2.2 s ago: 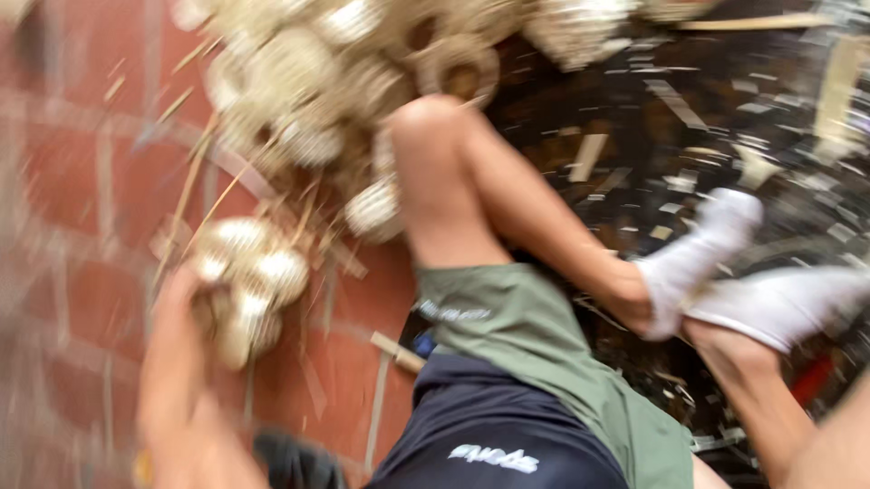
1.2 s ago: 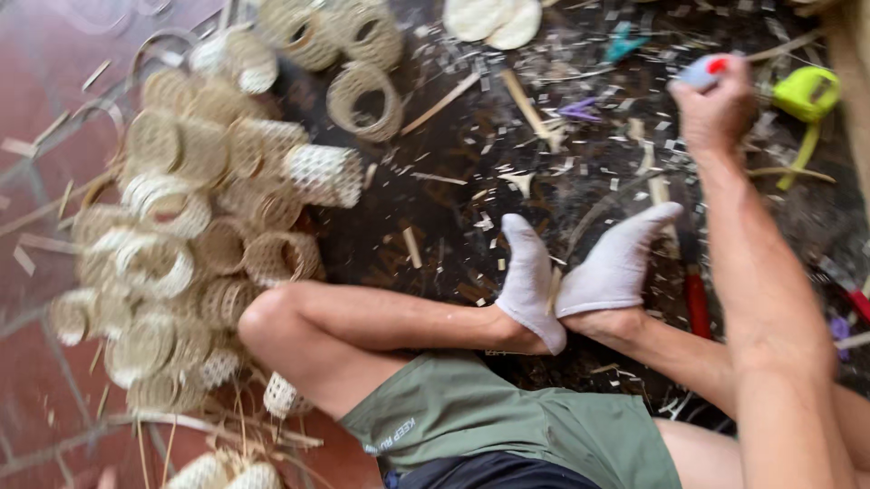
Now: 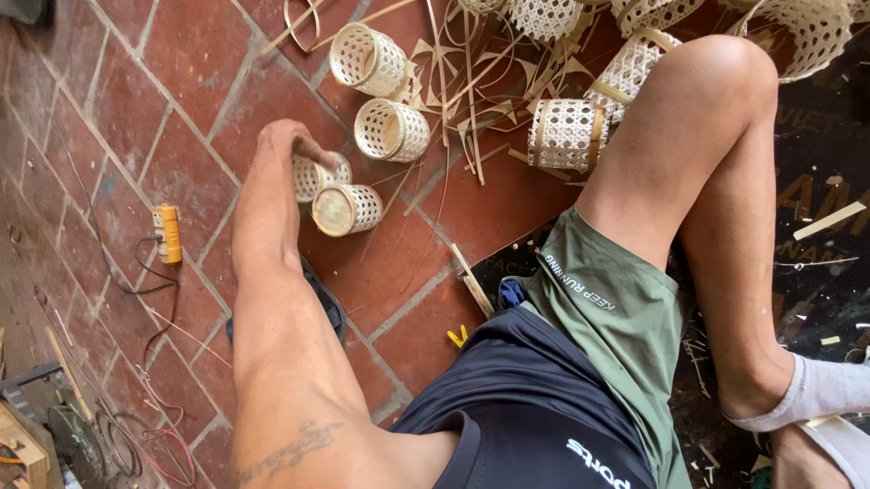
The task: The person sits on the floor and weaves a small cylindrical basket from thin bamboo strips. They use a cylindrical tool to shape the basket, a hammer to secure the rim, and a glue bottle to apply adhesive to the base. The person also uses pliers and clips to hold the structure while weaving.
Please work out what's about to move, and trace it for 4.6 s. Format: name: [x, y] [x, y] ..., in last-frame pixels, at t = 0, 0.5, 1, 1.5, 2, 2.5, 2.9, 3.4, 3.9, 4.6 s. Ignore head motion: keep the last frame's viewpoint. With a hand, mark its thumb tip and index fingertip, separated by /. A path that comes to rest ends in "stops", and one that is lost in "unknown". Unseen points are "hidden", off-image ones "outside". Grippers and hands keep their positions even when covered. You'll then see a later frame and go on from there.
small woven basket with base: [321, 175] [270, 122] [323, 132] [323, 132] hidden hidden hidden hidden hidden hidden
left hand: [338, 170]/[311, 165] [280, 120]/[241, 113] [321, 111]/[254, 90] [644, 99]/[659, 79] outside outside outside outside outside outside

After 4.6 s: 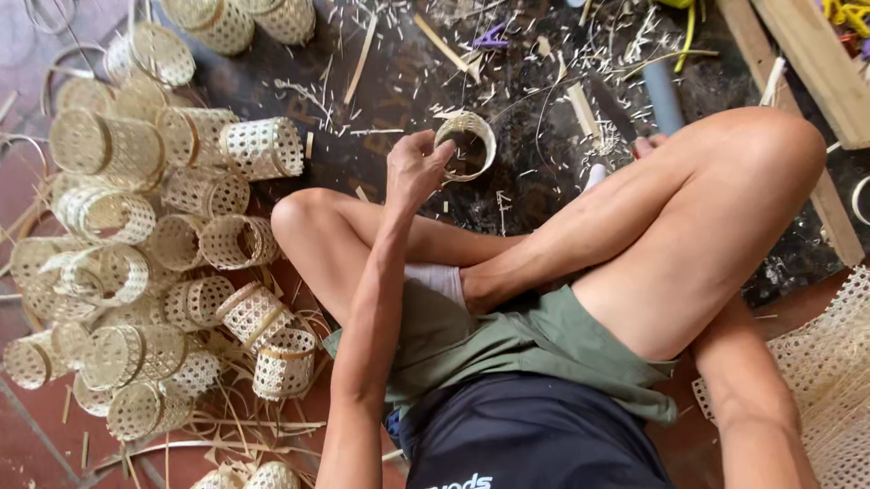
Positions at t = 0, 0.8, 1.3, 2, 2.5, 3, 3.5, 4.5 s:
open woven bamboo cylinder: [465, 145] [474, 149] [475, 160] [475, 160] [475, 169] [480, 159] [480, 167] [479, 166]
left hand: [443, 140]/[438, 137] [448, 148]/[451, 147] [446, 154]/[449, 155] [444, 164]/[443, 158] [446, 156]/[448, 141] [457, 147]/[453, 134] [459, 155]/[449, 134] [450, 161]/[434, 142]
right hand: [675, 187]/[674, 184] [471, 129]/[466, 124] [475, 132]/[471, 120] [491, 152]/[491, 130] [488, 153]/[488, 144] [492, 138]/[493, 130] [479, 154]/[484, 121] [491, 136]/[489, 121]

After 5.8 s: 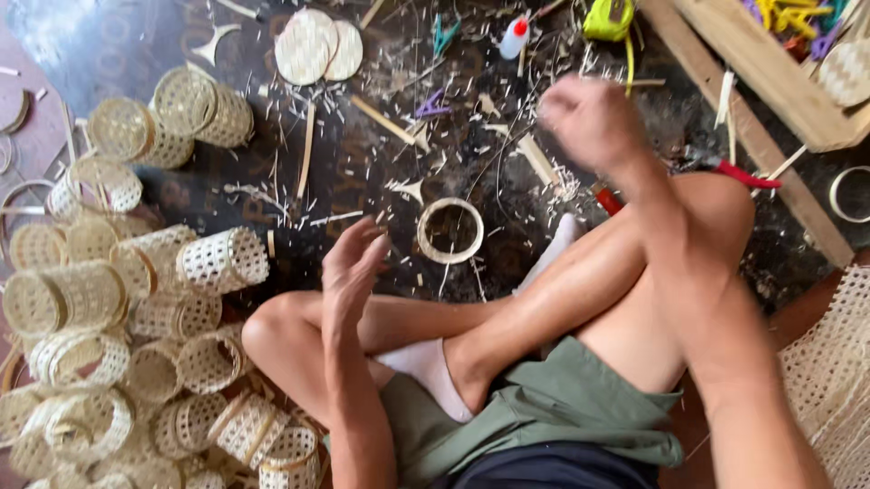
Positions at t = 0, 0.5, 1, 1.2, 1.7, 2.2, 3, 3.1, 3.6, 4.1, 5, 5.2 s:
long thin bamboo strip: hidden hidden hidden hidden hidden hidden hidden hidden outside outside [509, 125] [556, 143]
left hand: [387, 239]/[373, 217] [352, 237]/[353, 228] [359, 234]/[361, 229] [359, 239]/[358, 234] [349, 241]/[353, 234] [358, 229]/[359, 220] [362, 226]/[365, 217] [362, 225]/[365, 216] [363, 222]/[365, 212] [362, 221]/[365, 211] [375, 244]/[419, 233] [436, 266]/[458, 258]

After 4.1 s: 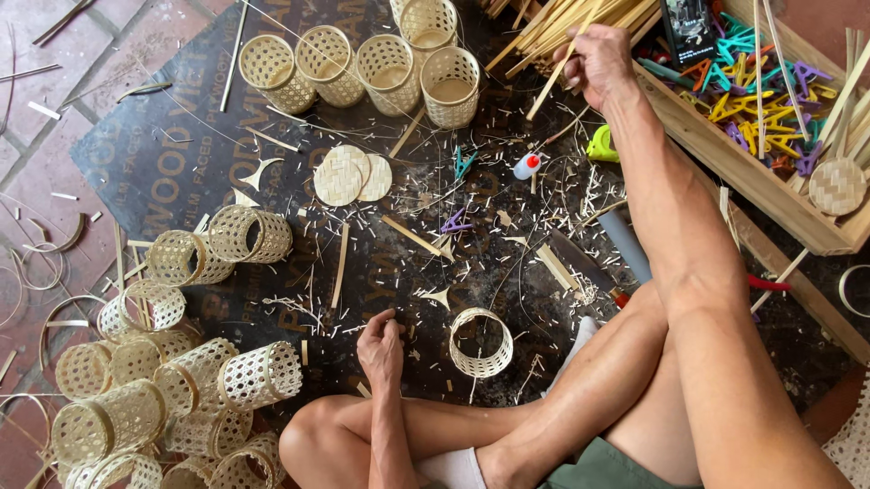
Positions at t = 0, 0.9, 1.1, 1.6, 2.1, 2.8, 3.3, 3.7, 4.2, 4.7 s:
long thin bamboo strip: [567, 57] [543, 272] [587, 287] [646, 341] [635, 405] [680, 354] [760, 263] outside outside [689, 381]
grey plastic pipe: [625, 244] [625, 244] [625, 244] [625, 244] [625, 244] [625, 244] [625, 244] [612, 240] [654, 205] [544, 415]
left hand: [390, 321]/[392, 309] [417, 369]/[457, 356] [475, 389]/[495, 378] [372, 460]/[380, 465] [283, 468]/[290, 462] [318, 454]/[321, 442] [417, 320]/[412, 299] [656, 260]/[609, 222] [644, 185]/[644, 168] [545, 424]/[543, 376]
right hand: [569, 31]/[558, 25] [530, 290]/[513, 276] [568, 317]/[552, 298] [812, 300]/[804, 281] outside outside [824, 327]/[838, 327] outside outside [730, 386]/[740, 383]

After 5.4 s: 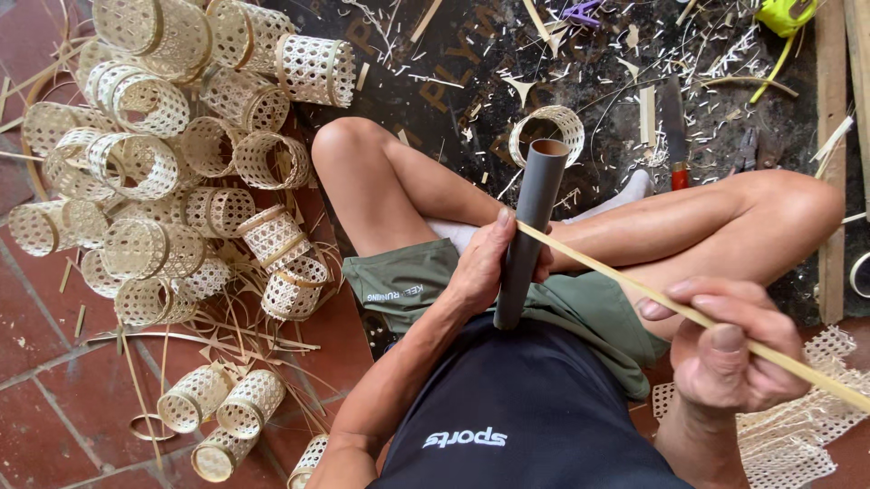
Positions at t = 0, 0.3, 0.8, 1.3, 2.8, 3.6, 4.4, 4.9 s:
long thin bamboo strip: [687, 311] [693, 321] [668, 313] [668, 86] [605, 142] [573, 132] [585, 124] [564, 61]
grey plastic pipe: [529, 234] [551, 225] [577, 133] [689, 284] [651, 219] [576, 94] [586, 119] [535, 76]
left hand: [502, 213]/[546, 232] [513, 220]/[549, 253] [523, 155]/[571, 178] [560, 242]/[581, 247] [585, 217]/[644, 269] [521, 103]/[579, 161] [543, 115]/[582, 160] [516, 88]/[517, 104]
right hand: [721, 331]/[709, 299] [728, 325]/[698, 306] [813, 415]/[765, 414] outside [599, 77]/[576, 64] [765, 30]/[733, 7] [701, 57]/[685, 58] [663, 83]/[649, 77]

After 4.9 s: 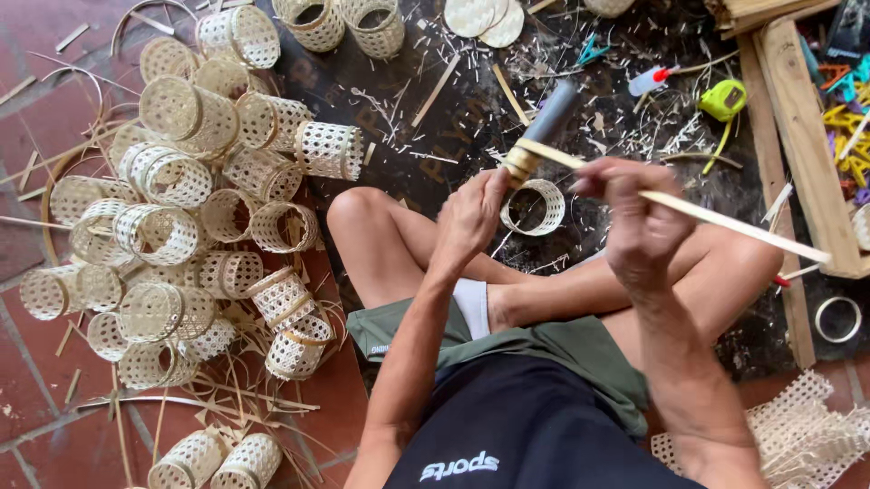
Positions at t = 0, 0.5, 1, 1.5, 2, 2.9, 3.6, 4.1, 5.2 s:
long thin bamboo strip: [544, 153] [562, 258] [534, 178] [523, 217] [484, 374] [472, 169] [451, 12] [509, 135] [471, 168]
grey plastic pipe: [521, 163] [547, 260] [507, 194] [514, 226] [475, 371] [422, 218] [427, 102] [495, 153] [495, 153]
left hand: [506, 172]/[506, 181] [535, 259]/[525, 254] [518, 202]/[493, 182] [496, 220]/[507, 257] [484, 354]/[469, 399] [437, 235]/[411, 206] [437, 121]/[412, 102] [469, 142]/[483, 110] [452, 114]/[456, 102]
right hand: [622, 177]/[611, 172] [570, 174]/[558, 182] [615, 211]/[607, 202] [624, 237]/[622, 229] [569, 365]/[561, 357] [547, 151]/[533, 146] [603, 121]/[591, 114] [569, 165]/[559, 163] [710, 233]/[730, 220]

